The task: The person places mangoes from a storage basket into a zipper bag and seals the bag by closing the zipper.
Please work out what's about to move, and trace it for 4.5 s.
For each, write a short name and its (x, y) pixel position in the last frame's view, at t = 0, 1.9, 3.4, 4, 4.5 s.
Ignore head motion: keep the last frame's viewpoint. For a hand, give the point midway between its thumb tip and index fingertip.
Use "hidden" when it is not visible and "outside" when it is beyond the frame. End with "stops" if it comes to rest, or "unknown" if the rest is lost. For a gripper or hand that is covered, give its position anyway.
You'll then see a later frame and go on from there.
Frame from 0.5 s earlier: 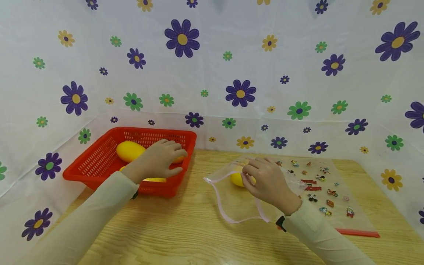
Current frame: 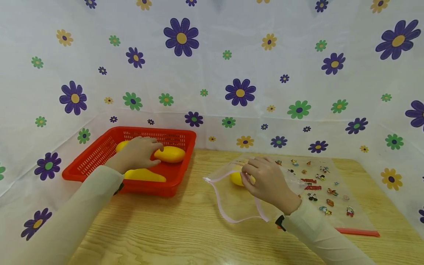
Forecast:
yellow mango: (142, 177) (143, 176) (150, 171) stops
left hand: (159, 156) (139, 172) (147, 170) stops

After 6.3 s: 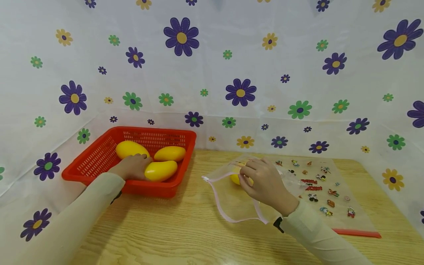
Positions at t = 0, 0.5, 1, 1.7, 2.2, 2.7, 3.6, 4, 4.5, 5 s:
yellow mango: (156, 172) (155, 166) (154, 155) (165, 153) (181, 164) (193, 181) (210, 201) (217, 203) (226, 205) (231, 204)
left hand: (153, 168) (152, 164) (151, 155) (159, 154) (172, 163) (183, 178) (198, 197) (204, 200) (213, 202) (218, 200)

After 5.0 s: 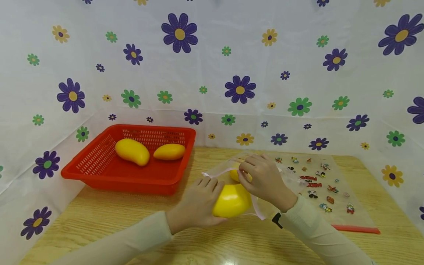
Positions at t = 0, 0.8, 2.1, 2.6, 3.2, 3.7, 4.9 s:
yellow mango: (231, 201) (238, 201) (243, 201) (248, 201) (254, 200) (259, 199) (270, 191)
left hand: (218, 198) (227, 196) (232, 193) (241, 192) (245, 194) (243, 196) (222, 172)

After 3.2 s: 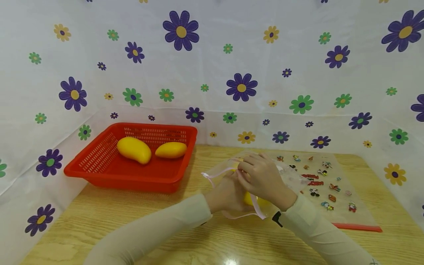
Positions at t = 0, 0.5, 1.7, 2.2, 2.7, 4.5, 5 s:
yellow mango: (256, 198) (260, 197) (271, 189) (272, 189) (273, 188) hidden (281, 182)
left hand: (247, 192) (244, 194) (224, 170) unknown

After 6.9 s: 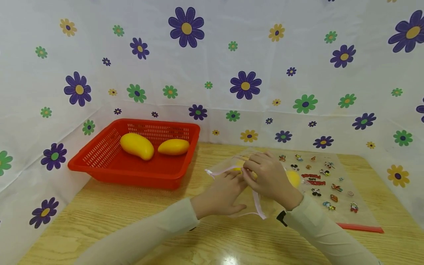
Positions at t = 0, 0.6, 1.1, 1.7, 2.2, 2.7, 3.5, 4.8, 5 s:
left hand: (240, 188) (231, 196) (221, 193) (210, 183) (206, 177) (205, 175) (203, 170) stops
right hand: (235, 167) (239, 169) (241, 171) (243, 177) (244, 183) (244, 186) (242, 198) (231, 196) (232, 197)

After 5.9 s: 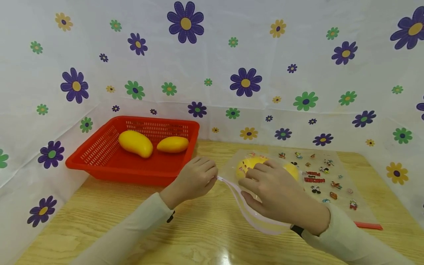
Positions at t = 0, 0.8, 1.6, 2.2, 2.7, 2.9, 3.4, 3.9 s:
left hand: (209, 172) (210, 178) (213, 179) (209, 180) (214, 182) (213, 183) (213, 183) (210, 179)
right hand: (236, 186) (221, 184) (218, 184) (225, 187) (224, 186) (222, 187) (227, 187) (231, 186)

